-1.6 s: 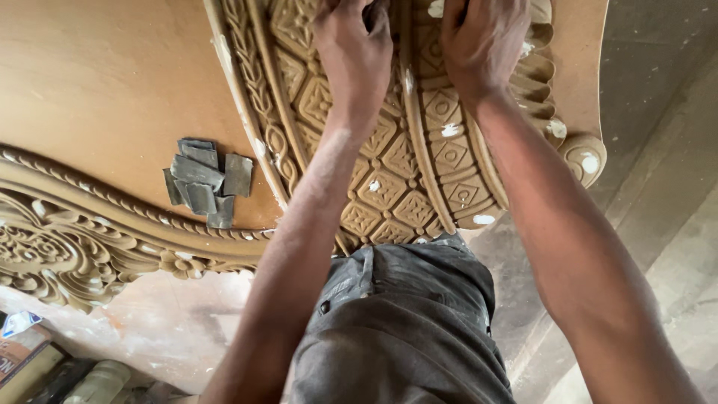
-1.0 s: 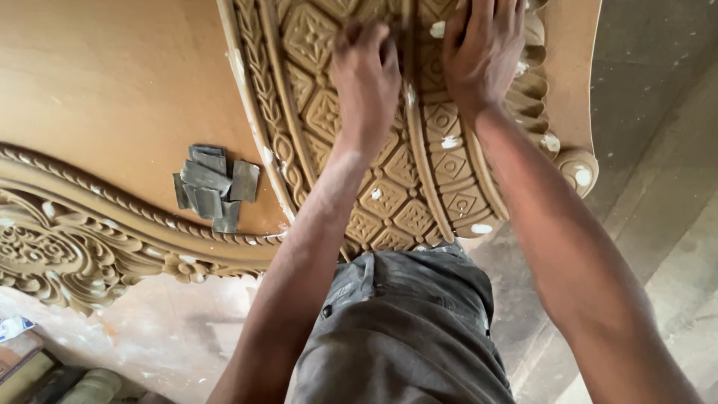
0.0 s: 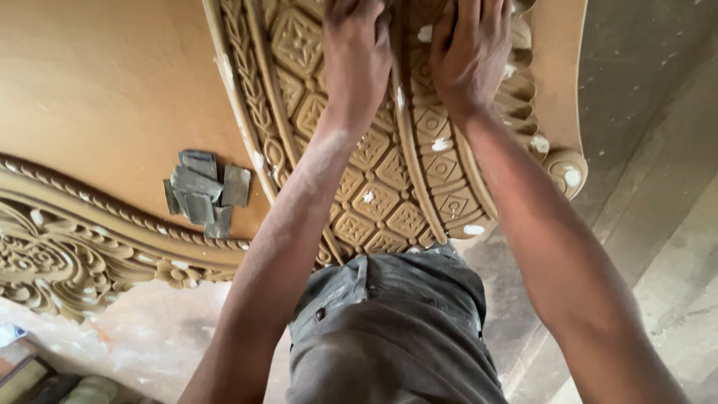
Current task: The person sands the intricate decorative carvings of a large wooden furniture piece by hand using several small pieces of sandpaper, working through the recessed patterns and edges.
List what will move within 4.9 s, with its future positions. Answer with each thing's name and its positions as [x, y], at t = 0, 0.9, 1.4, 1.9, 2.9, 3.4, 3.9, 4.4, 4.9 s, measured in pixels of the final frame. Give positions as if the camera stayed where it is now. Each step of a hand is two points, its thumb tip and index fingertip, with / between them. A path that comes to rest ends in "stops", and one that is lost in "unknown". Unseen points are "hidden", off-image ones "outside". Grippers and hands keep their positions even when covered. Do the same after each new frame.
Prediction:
small folded dark gray sandpaper piece: [381, 22] [367, 9] hidden hidden [370, 15] [363, 17] [368, 25] [361, 24] [361, 13]
left hand: [377, 18]/[384, 1] [343, 20]/[353, 14] [344, 19]/[347, 16] unknown
right hand: [453, 12]/outside [457, 8]/outside [453, 8]/outside [455, 7]/outside [462, 2]/outside [456, 1]/outside [459, 8]/outside outside [456, 8]/outside

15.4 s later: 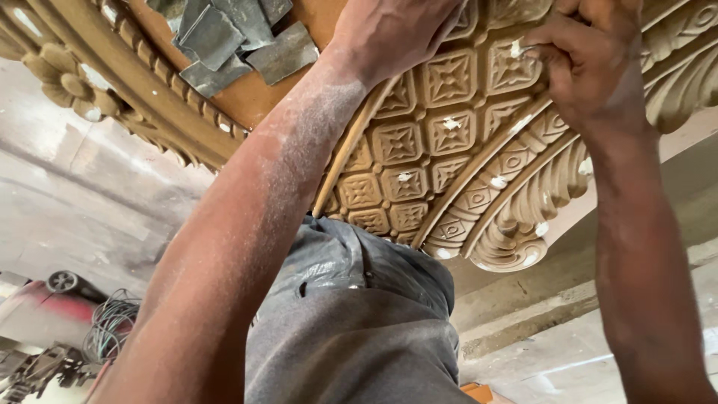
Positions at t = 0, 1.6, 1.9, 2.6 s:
small folded dark gray sandpaper piece: [530, 53] [538, 74] [530, 74] hidden
right hand: [566, 36]/[539, 49] [540, 39]/[544, 34] [531, 43]/[521, 61] [528, 56]/[535, 66]

